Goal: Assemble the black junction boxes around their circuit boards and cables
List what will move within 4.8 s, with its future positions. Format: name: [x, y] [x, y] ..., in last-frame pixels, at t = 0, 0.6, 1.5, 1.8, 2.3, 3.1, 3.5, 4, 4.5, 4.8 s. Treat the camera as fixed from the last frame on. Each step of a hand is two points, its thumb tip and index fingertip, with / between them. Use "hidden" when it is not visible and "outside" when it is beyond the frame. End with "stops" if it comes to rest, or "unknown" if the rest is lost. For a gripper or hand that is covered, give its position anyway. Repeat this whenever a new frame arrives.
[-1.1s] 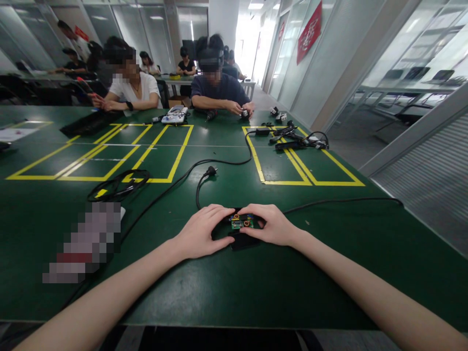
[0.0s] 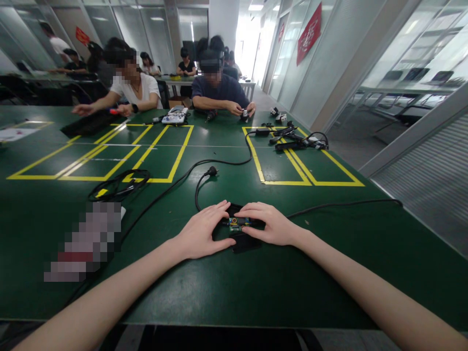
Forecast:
green circuit board with black power cable: [239, 224] [240, 222] [238, 220] [236, 218] [234, 215] [235, 225] [236, 227] [236, 228] [235, 221] [235, 221]
black junction box base: [246, 243] [246, 243] [242, 241] [237, 233] [236, 232] [236, 232] [236, 232] [237, 234] [236, 225] [236, 225]
left hand: [232, 244]/[230, 220] [233, 244]/[233, 220] [223, 220]/[227, 219] [223, 218]/[227, 217] [220, 214]/[224, 214] [215, 223]/[219, 223] [216, 227]/[219, 228] [217, 229]/[222, 229] [219, 220]/[223, 220] [219, 220]/[222, 225]
right hand: [242, 229]/[233, 219] [243, 217]/[236, 216] [242, 238]/[234, 215] [241, 224]/[234, 214] [242, 214]/[237, 208] [254, 224]/[252, 225] [254, 226]/[253, 228] [253, 229]/[252, 232] [252, 220]/[246, 220] [251, 221]/[248, 224]

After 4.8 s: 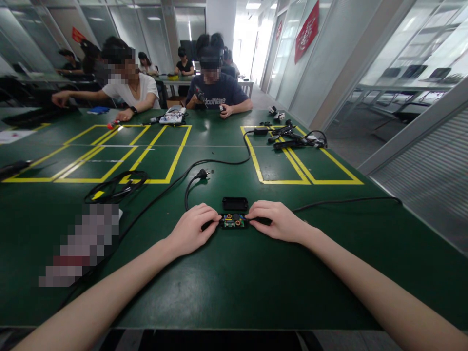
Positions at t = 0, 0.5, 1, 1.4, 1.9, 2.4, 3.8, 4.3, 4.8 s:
black junction box lid: [235, 204] [235, 204] [234, 208] [234, 208] [235, 218] [235, 217] [229, 220] stops
left hand: [217, 221]/[220, 226] [220, 225]/[224, 210] [221, 229]/[226, 212] [220, 229]/[221, 216] [220, 229]/[222, 215] [224, 225]/[230, 213] [229, 227]/[227, 219] stops
right hand: [250, 222]/[247, 224] [245, 207]/[243, 200] [245, 210]/[241, 202] [245, 212]/[241, 206] [255, 213]/[240, 205] [244, 229]/[235, 214] [244, 225]/[228, 223] [239, 231]/[230, 220] [239, 230]/[230, 220]

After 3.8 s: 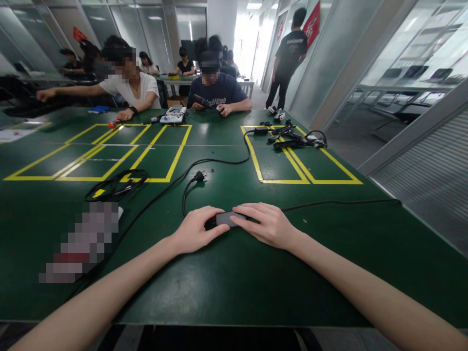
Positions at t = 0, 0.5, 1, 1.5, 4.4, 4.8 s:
green circuit board with black power cable: hidden hidden hidden hidden [318, 176] [286, 182]
left hand: [229, 226]/[227, 217] [230, 230]/[225, 221] [230, 229]/[226, 219] [231, 227]/[229, 214] [222, 228]/[230, 227] [223, 228]/[231, 227]
right hand: [244, 223]/[228, 222] [238, 230]/[230, 219] [238, 229]/[230, 219] [237, 231]/[222, 220] [316, 177]/[315, 174] [279, 186]/[280, 180]

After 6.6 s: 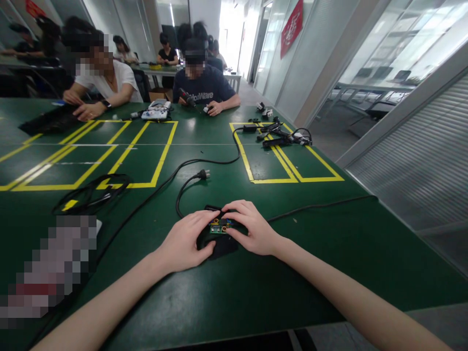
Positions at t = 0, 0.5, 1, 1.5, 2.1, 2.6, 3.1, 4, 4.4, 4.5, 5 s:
black junction box base: [223, 248] [223, 248] [223, 248] [223, 248] [223, 248] [223, 248] [223, 248] [223, 234] stops
left hand: [211, 240]/[222, 214] [212, 241]/[221, 211] [207, 226]/[215, 208] [204, 222]/[211, 217] [205, 221]/[210, 219] [203, 220]/[206, 220] [203, 235]/[208, 236] [206, 231]/[212, 230] [206, 230]/[213, 231] [206, 230]/[212, 231] [212, 236]/[212, 206]
right hand: [227, 230]/[221, 223] [226, 232]/[217, 226] [223, 233]/[217, 210] [226, 230]/[216, 212] [235, 220]/[233, 218] [242, 220]/[241, 221] [241, 229]/[241, 230] [241, 226]/[236, 226] [239, 225]/[239, 232] [239, 225]/[239, 232] [240, 215]/[230, 209]

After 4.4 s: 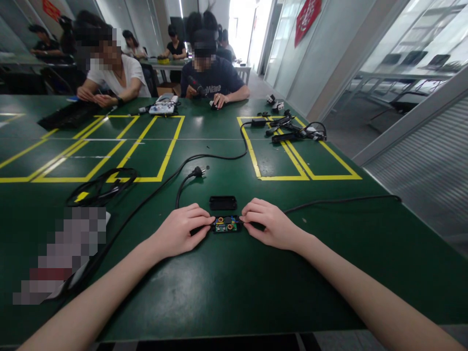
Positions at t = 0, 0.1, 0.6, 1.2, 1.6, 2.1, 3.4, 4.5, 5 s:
black junction box lid: [223, 203] [223, 203] [223, 203] [225, 208] [229, 210] [226, 212] [226, 222] [226, 226] [226, 229]
left hand: [210, 226]/[217, 227] [210, 226]/[216, 228] [216, 233]/[216, 202] [213, 235]/[217, 211] [213, 234]/[220, 215] [213, 232]/[217, 211] [215, 235]/[216, 229] [224, 233]/[225, 220] [231, 243]/[225, 225]
right hand: [244, 223]/[244, 229] [244, 222]/[243, 229] [245, 212]/[235, 205] [241, 224]/[243, 231] [242, 210]/[236, 204] [240, 213]/[235, 210] [239, 233]/[234, 222] [229, 234]/[228, 224] [231, 238]/[222, 224]

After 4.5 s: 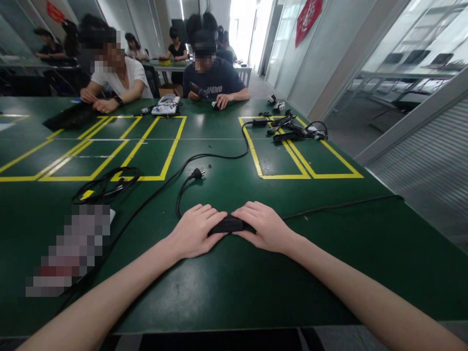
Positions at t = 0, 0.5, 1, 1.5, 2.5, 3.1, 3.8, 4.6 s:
green circuit board with black power cable: hidden hidden hidden hidden hidden hidden [320, 172] [333, 170]
black junction box base: [229, 229] [229, 232] [224, 229] [224, 230] [320, 158] [322, 172] hidden hidden
black junction box lid: [229, 223] [229, 226] [224, 223] [224, 224] [321, 152] [323, 167] [328, 166] hidden
left hand: [226, 230]/[227, 218] [233, 240]/[227, 222] [230, 227]/[220, 226] [232, 233]/[220, 223] [224, 236]/[229, 232] [223, 234]/[227, 232] stops
right hand: [232, 231]/[230, 221] [233, 234]/[225, 221] [240, 230]/[227, 229] [236, 232]/[232, 224] [312, 160]/[319, 150] [316, 173]/[324, 163] [337, 168]/[343, 159] [324, 171]/[329, 165]

